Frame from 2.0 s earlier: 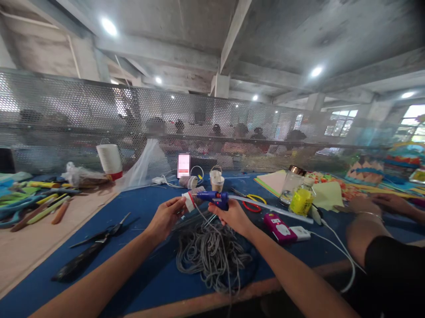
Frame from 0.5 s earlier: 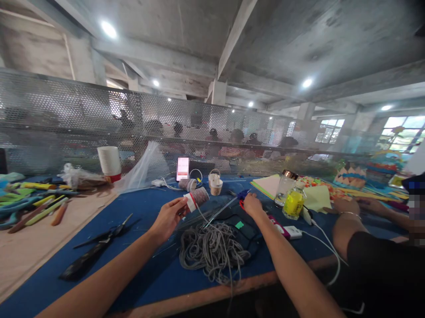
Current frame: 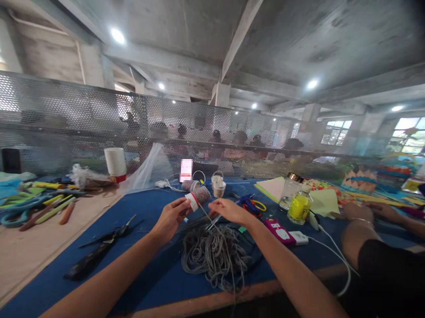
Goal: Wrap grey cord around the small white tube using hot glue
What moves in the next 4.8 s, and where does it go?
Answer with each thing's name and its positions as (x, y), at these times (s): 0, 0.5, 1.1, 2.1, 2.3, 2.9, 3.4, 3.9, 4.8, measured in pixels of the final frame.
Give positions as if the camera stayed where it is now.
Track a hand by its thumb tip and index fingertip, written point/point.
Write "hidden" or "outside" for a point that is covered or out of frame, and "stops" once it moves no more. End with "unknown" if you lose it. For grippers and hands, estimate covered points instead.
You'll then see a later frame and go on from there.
small white cord-wrapped tube: (197, 197) (200, 201) (204, 209) (205, 210) (205, 210) (205, 212) stops
left hand: (192, 201)/(192, 200) (196, 203)/(198, 202) (201, 210)/(203, 207) (202, 210)/(205, 213) stops

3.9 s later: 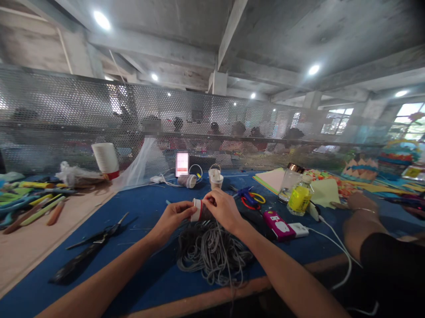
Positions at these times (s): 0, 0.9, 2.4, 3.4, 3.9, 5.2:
right hand: (205, 201)/(205, 201) (205, 201)/(206, 202) (205, 202)/(206, 203) (205, 200)/(205, 200) (210, 194)/(207, 195) (224, 183)/(223, 179)

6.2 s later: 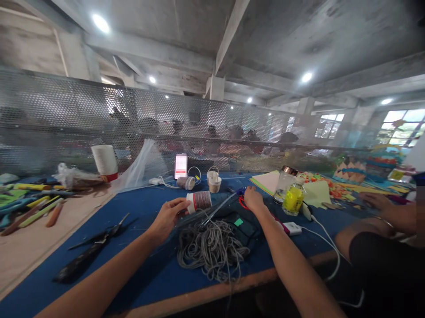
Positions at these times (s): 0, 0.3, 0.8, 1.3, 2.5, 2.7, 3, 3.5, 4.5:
small white cord-wrapped tube: (199, 201) (196, 199) (195, 199) (196, 200) (194, 197) stops
blue hot glue gun: (249, 180) (250, 177) (240, 170) (240, 169) (217, 189) (213, 194) (212, 197) stops
left hand: (191, 202)/(193, 205) (188, 200)/(190, 201) (188, 199)/(190, 200) (188, 200)/(191, 200) (187, 200)/(188, 198) (185, 198)/(186, 196) stops

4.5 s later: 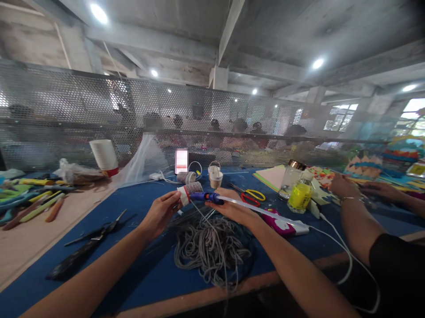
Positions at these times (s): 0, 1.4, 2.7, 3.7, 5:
blue hot glue gun: (208, 197) (208, 199) (211, 196) (234, 172) (243, 190)
right hand: (207, 204)/(217, 203) (209, 205)/(217, 204) (209, 203)/(214, 203) (229, 176)/(229, 180) (246, 193)/(248, 188)

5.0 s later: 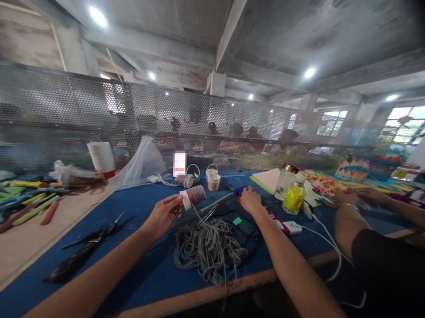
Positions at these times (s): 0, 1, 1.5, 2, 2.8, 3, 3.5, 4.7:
small white cord-wrapped tube: (193, 197) (191, 195) (194, 197) (195, 205) (199, 208) stops
left hand: (184, 198)/(186, 196) (186, 199)/(188, 194) (189, 201)/(191, 196) (193, 205)/(196, 200) (194, 208)/(199, 204) (195, 208)/(199, 205) (195, 209)/(199, 208) (196, 211)/(200, 209)
right hand: (242, 195)/(244, 190) (203, 208)/(202, 208) (201, 207)/(200, 207) (201, 204)/(200, 204) (202, 201)/(202, 201) stops

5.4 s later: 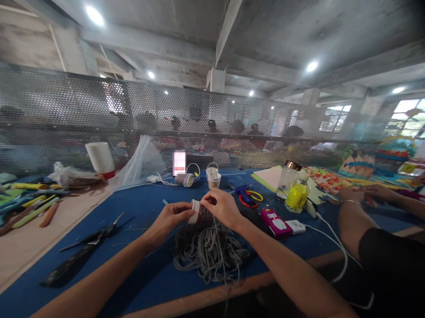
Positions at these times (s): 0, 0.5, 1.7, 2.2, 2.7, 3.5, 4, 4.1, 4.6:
small white cord-wrapped tube: (199, 211) (199, 211) (199, 213) (199, 212) (199, 211) (199, 205) (197, 203) stops
left hand: (196, 211)/(200, 209) (196, 211)/(199, 212) (195, 212)/(198, 214) (195, 212)/(199, 213) (195, 211)/(199, 213) (191, 205)/(194, 202) (188, 202)/(192, 202) (189, 203)/(191, 205) (188, 202)/(188, 205)
right hand: (203, 201)/(204, 203) (203, 201)/(204, 203) (204, 201)/(205, 202) (204, 201)/(205, 202) (204, 200)/(203, 201) (206, 195)/(207, 196) (205, 197)/(206, 191) (204, 199)/(205, 192) (242, 193)/(248, 188)

